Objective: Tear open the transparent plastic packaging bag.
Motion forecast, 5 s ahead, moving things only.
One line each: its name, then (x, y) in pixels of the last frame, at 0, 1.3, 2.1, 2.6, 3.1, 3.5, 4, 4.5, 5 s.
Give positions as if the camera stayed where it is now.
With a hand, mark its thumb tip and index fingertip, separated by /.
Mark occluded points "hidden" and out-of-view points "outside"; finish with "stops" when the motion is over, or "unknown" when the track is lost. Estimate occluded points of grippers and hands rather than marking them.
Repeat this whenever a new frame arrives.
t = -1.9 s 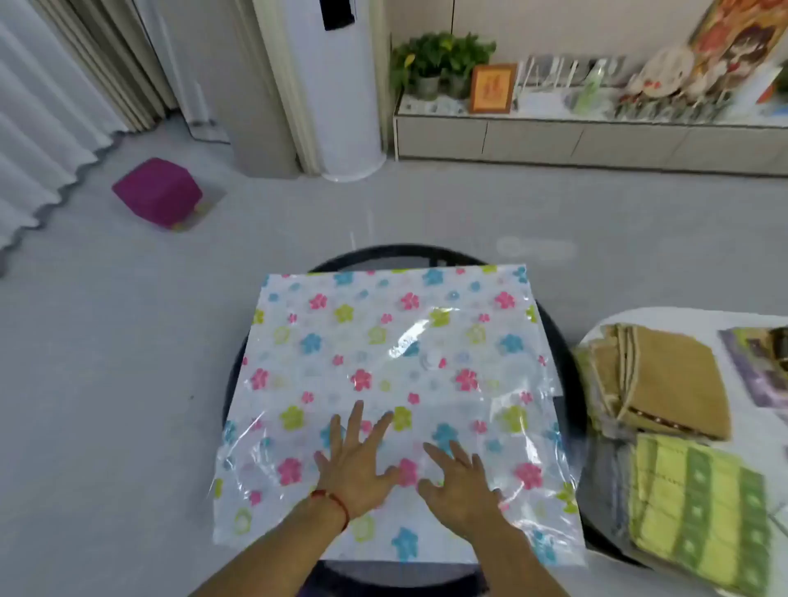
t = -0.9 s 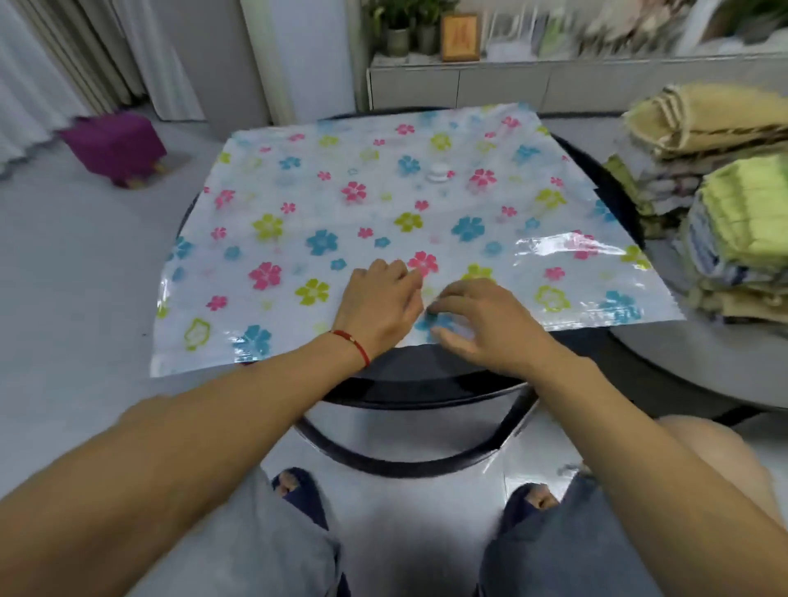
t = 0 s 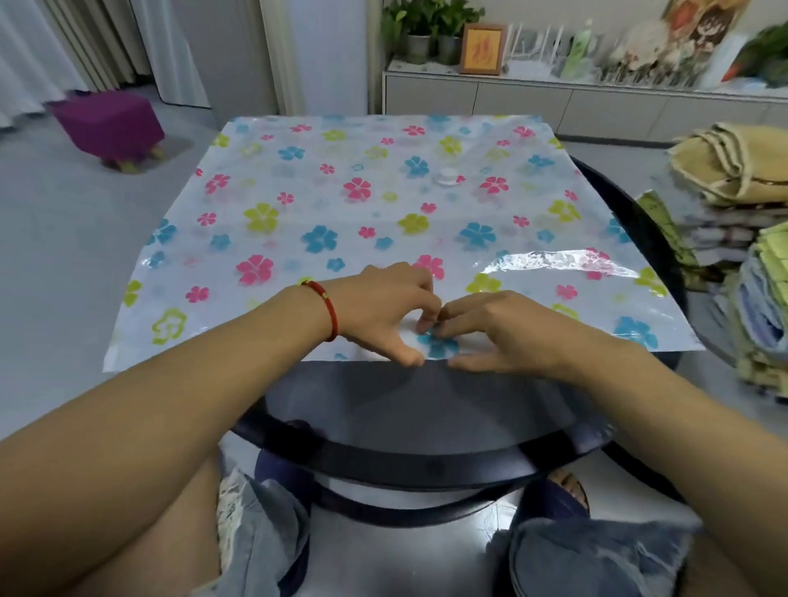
floral plastic packaging bag: (388, 215) (394, 211) (391, 206) (393, 207) (384, 207) (381, 216) (377, 216) (373, 223) (364, 221)
left hand: (425, 358)/(423, 330) (427, 293)/(425, 293) (404, 252)/(411, 258) (434, 271)/(442, 279) (426, 257)/(439, 250) (419, 279)/(471, 281) (401, 230)/(419, 230) (436, 250)/(478, 248) (485, 266)/(444, 255)
right hand: (448, 360)/(435, 340) (434, 280)/(427, 320) (431, 280)/(434, 308) (444, 285)/(435, 310) (455, 317)/(441, 281) (476, 352)/(459, 348) (494, 353)/(474, 354) (531, 331)/(503, 322) (518, 330)/(498, 335)

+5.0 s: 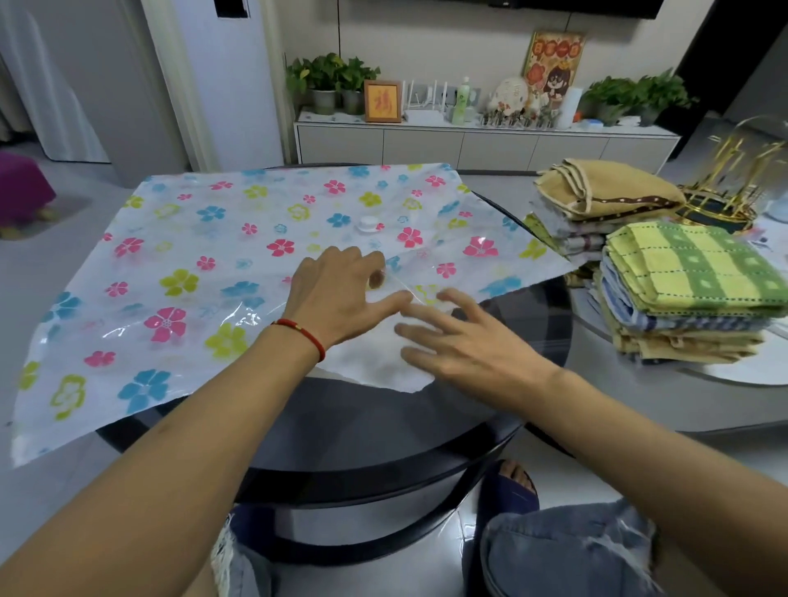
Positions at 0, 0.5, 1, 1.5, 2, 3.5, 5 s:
floral plastic packaging bag: (295, 265) (278, 275) (276, 277) (306, 281) (306, 273) (349, 271) (317, 288)
left hand: (407, 290)/(372, 286) (378, 256)/(340, 270) (381, 258)/(339, 271) (364, 327)/(367, 289) (299, 309)/(267, 349) (187, 335)/(175, 336) (371, 280)/(409, 261)
right hand: (442, 340)/(428, 348) (509, 405)/(476, 397) (528, 385)/(496, 353) (430, 314)/(410, 294) (344, 395)/(318, 358) (224, 353)/(202, 352) (361, 395)/(358, 355)

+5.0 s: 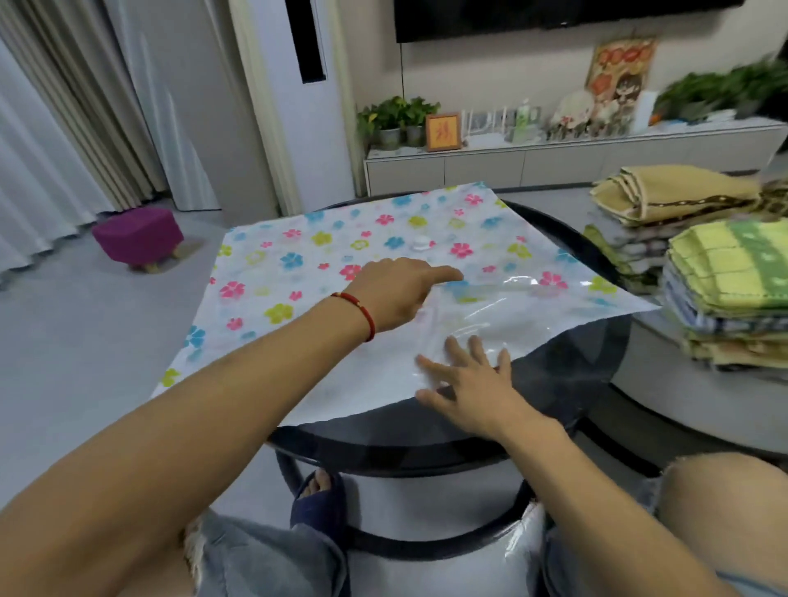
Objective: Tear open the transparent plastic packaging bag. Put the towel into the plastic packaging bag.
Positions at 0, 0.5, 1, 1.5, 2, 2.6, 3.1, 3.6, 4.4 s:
floral plastic packaging bag: (382, 295) (400, 299) (409, 298) (403, 312) (399, 308) (404, 297) (401, 283) (417, 298) (408, 293)
green and yellow checked towel: (736, 262) (736, 262) (762, 264) (757, 276) (505, 268) (473, 248) (460, 230) (469, 237) (469, 237)
blue and white striped towel: (720, 320) (720, 320) (720, 320) (720, 320) (720, 320) (720, 320) (720, 320) (746, 284) (640, 274)
left hand: (426, 288)/(459, 270) (431, 230)/(459, 237) (475, 265)/(492, 275) (439, 291)/(494, 236) (420, 231)/(483, 169) (422, 204)/(502, 161) (416, 216)/(496, 158) (482, 248)/(502, 163) (453, 232)/(481, 141)
right hand: (419, 387)/(417, 354) (556, 317)/(545, 315) outside/(783, 271) (777, 277)/(755, 241) (536, 254)/(514, 224) (474, 281)/(473, 273) (476, 261)/(471, 240) (784, 260)/outside (593, 239)/(567, 226)

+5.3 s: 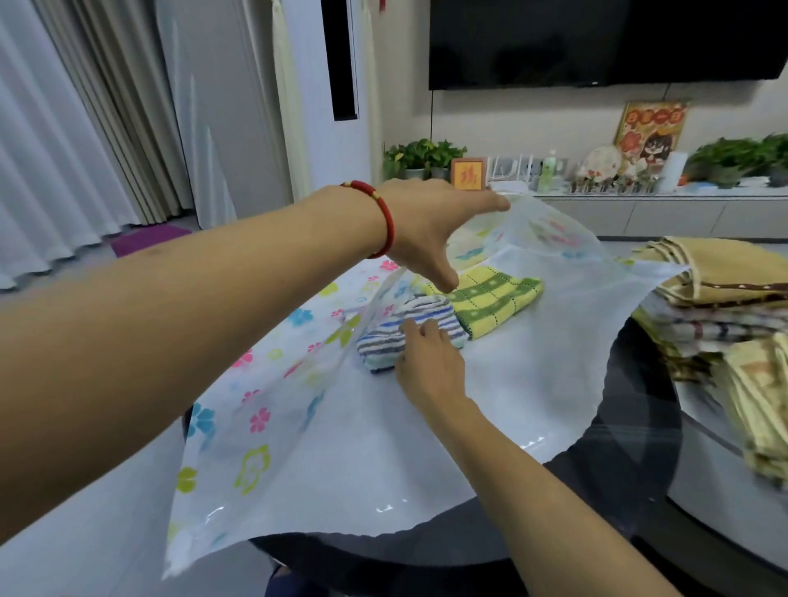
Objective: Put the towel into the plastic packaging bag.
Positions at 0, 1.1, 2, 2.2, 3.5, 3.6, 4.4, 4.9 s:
floral plastic packaging bag: (406, 363) (403, 389) (423, 390) (392, 388) (403, 351) (401, 347) (388, 364) (418, 378)
blue and white striped towel: (410, 330) (388, 319) stops
pale yellow towel with orange lettering: (757, 394) outside outside (597, 430) (281, 363) (291, 349) (314, 345) (314, 345)
pale yellow towel with orange lettering: (770, 458) (770, 458) (770, 458) (770, 458) (770, 458) (770, 458) (770, 458) outside
left hand: (454, 283)/(504, 193) (491, 341)/(538, 251) (482, 359)/(484, 327) (428, 375)/(425, 335) (392, 292)/(404, 225) (393, 288)/(403, 223) (423, 329)/(428, 262) (492, 346)/(522, 296)
right hand: (411, 354)/(409, 328) outside outside/(784, 389) (647, 404)/(603, 379) (301, 386)/(293, 379) (300, 372)/(295, 367) (413, 409)/(388, 395) outside

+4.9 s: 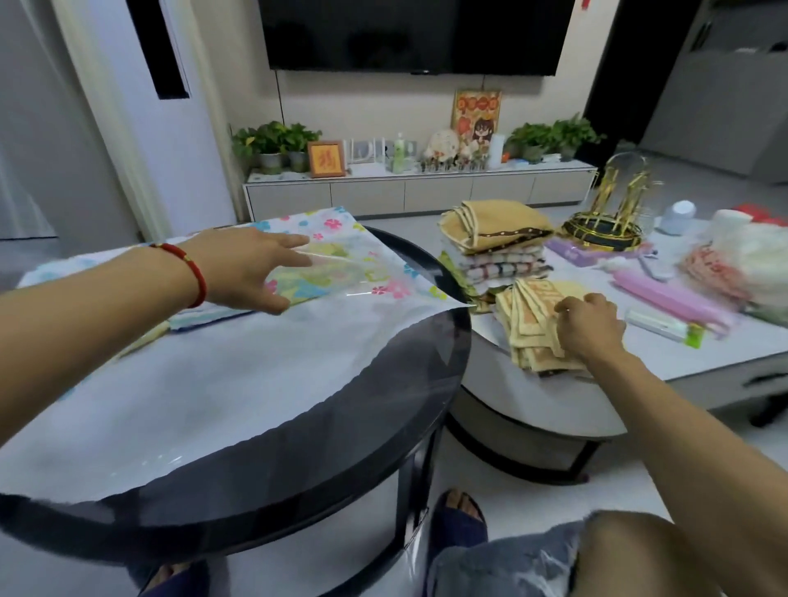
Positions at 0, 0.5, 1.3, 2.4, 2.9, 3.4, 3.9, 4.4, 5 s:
floral plastic packaging bag: (228, 345) (228, 338) (196, 326) (213, 342) (263, 331) (220, 345) (196, 332) (186, 318) (251, 331)
pale yellow towel with orange lettering: (544, 322) (548, 321) (260, 329) (328, 262) stops
green and white striped towel: hidden hidden (550, 308) (550, 308) (543, 315) (491, 330) (206, 306) (221, 284) (238, 294)
light gray towel: hidden (558, 352) (558, 352) (558, 352) (558, 352) (558, 352) (558, 352) (558, 352) (536, 333)
left hand: (294, 303)/(321, 257) (297, 277)/(306, 226) (284, 189)/(279, 156) (314, 249)/(320, 205) (350, 252)/(353, 214) (302, 221)/(315, 183) (283, 163)/(292, 145) (265, 181)/(281, 152) (328, 260)/(348, 219)
right hand: (566, 316)/(559, 311) (555, 307)/(544, 291) (309, 324)/(298, 308) (486, 308)/(480, 320) (574, 324)/(564, 302) (483, 291)/(470, 282) (228, 281)/(226, 273) (236, 296)/(241, 274) (556, 321)/(551, 324)

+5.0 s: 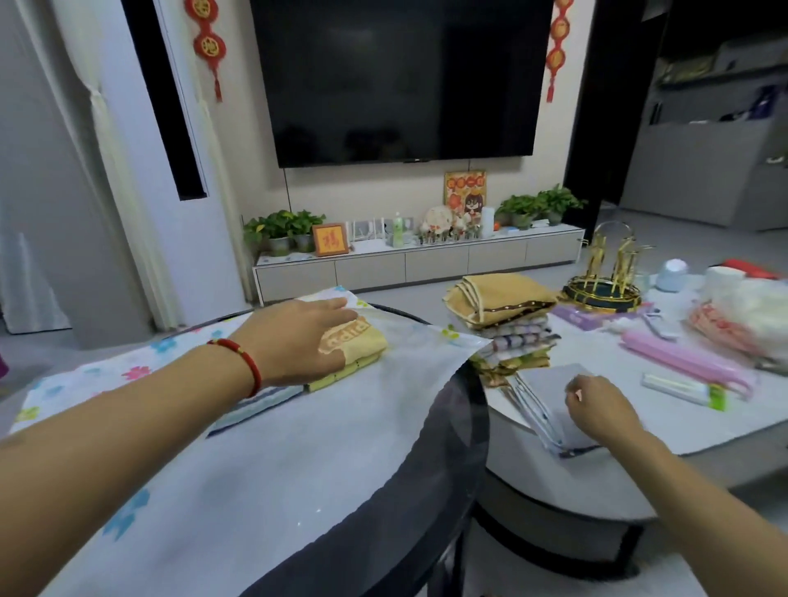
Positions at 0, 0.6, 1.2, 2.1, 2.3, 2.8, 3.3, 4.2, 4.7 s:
floral plastic packaging bag: (271, 431) (274, 430) (215, 456) (228, 399) (224, 405) (254, 451) (289, 416) (249, 443) (234, 442)
light gray towel: (557, 406) (565, 418) (387, 450) (136, 411) (134, 414) hidden hidden hidden hidden
tan towel with brown dotted trim: (499, 298) (499, 298) (499, 298) (499, 298) (499, 298) (499, 298) (496, 297) (525, 316) (322, 374)
left hand: (345, 353)/(362, 310) (347, 364)/(365, 315) (272, 340)/(261, 313) (235, 285)/(225, 266) (234, 299)/(233, 264) (333, 347)/(336, 311) (397, 332)/(393, 301) (348, 346)/(359, 304) (318, 295)/(318, 254)
right hand: (575, 392)/(570, 395) (576, 434)/(590, 403) (420, 393)/(400, 354) (118, 436)/(128, 407) (123, 455)/(119, 429) (403, 412)/(390, 415) (519, 291)/(526, 278) (529, 279)/(517, 260) (347, 371)/(344, 355)

